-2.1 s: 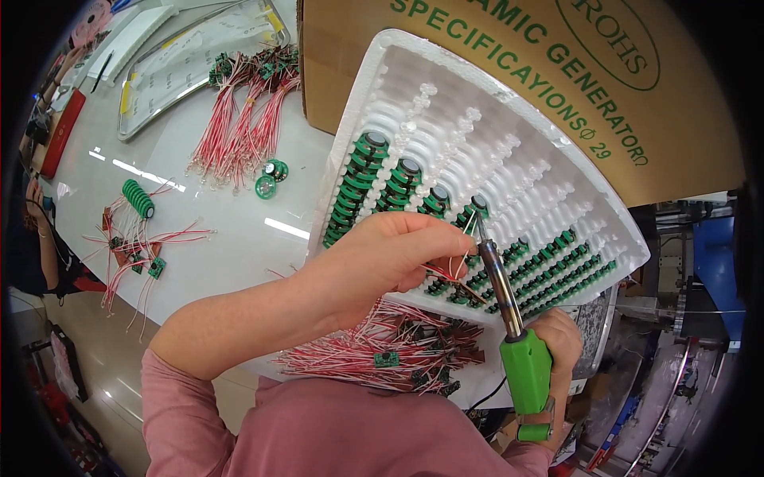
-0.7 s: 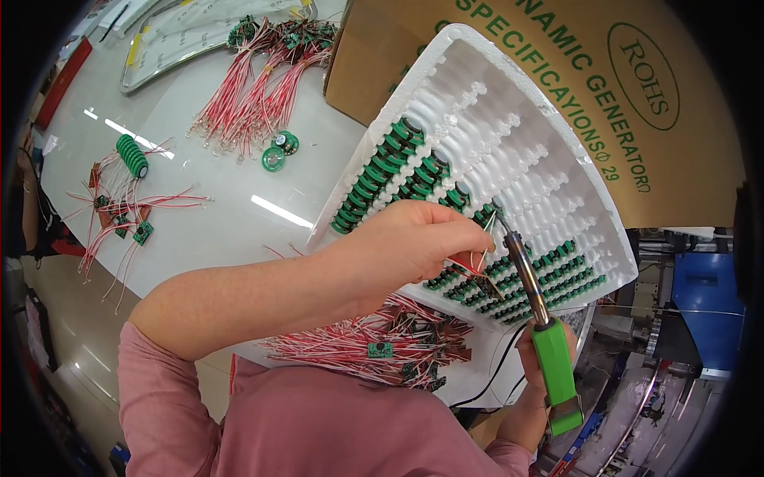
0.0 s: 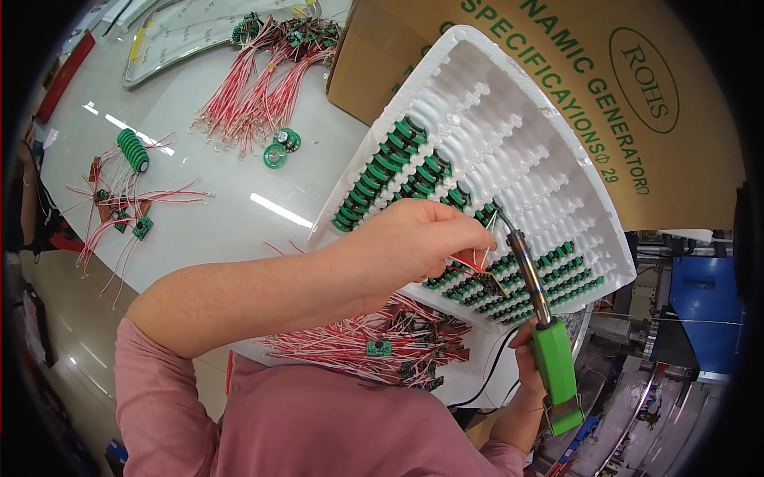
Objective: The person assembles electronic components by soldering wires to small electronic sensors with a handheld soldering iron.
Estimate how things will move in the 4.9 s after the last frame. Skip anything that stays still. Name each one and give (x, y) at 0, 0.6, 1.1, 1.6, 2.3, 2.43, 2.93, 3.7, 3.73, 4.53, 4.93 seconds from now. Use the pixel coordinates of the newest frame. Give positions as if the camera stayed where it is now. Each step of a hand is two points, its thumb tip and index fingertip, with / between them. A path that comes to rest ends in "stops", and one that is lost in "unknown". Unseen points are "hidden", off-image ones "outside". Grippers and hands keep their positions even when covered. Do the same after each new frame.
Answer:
green soldering iron: (549, 334) (549, 338) (552, 339) (548, 338) (551, 342) (548, 342) (554, 350) (537, 338) stops
right hand: (512, 344)/(521, 337) (512, 349)/(523, 345) (515, 351)/(531, 332) (513, 350)/(530, 337) (522, 345)/(532, 338) (520, 344)/(530, 343) (532, 356)/(542, 349) (519, 346)/(536, 335) (519, 346)/(536, 335) (516, 341)/(535, 326) (516, 341)/(535, 327)

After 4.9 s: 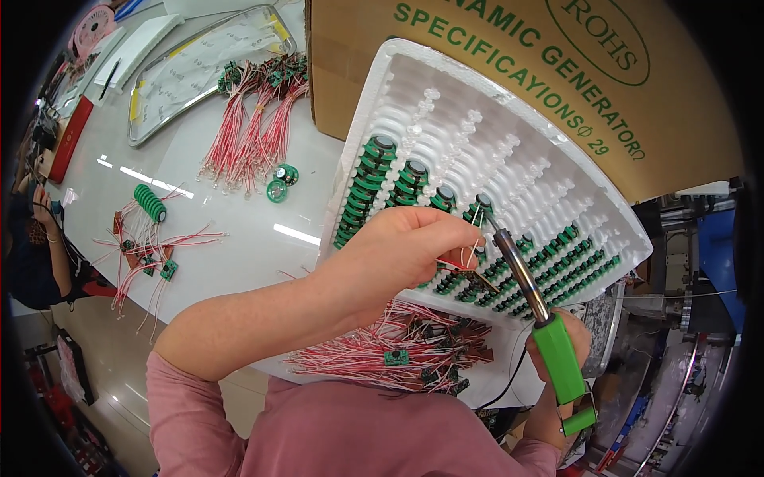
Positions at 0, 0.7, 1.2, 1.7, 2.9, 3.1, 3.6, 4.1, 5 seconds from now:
right hand: (529, 337)/(546, 321) (535, 331)/(543, 330) (535, 330)/(544, 330) (527, 334)/(542, 323) (521, 332)/(538, 321) (523, 330)/(539, 320) (530, 335)/(541, 338) (532, 334)/(542, 338) (529, 344)/(550, 328)

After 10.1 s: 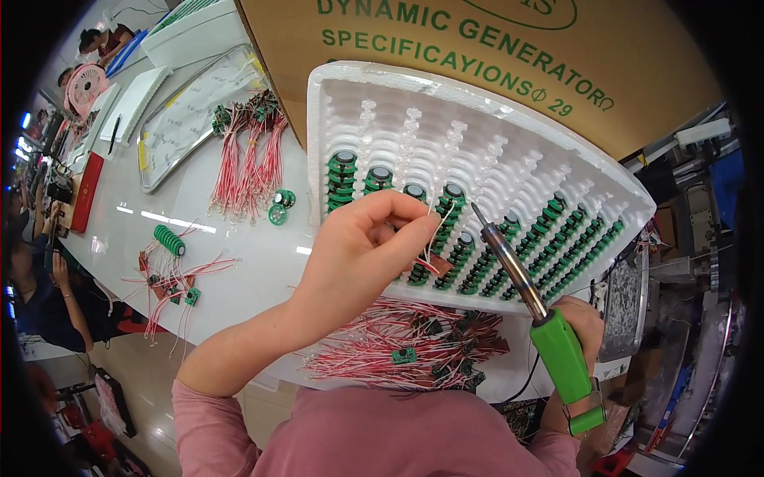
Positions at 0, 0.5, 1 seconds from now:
small circuit board with red and white wires: (437, 265) (443, 262) (453, 261)
left hand: (431, 225)/(430, 231) (428, 250)/(437, 241) (434, 252)/(447, 241)

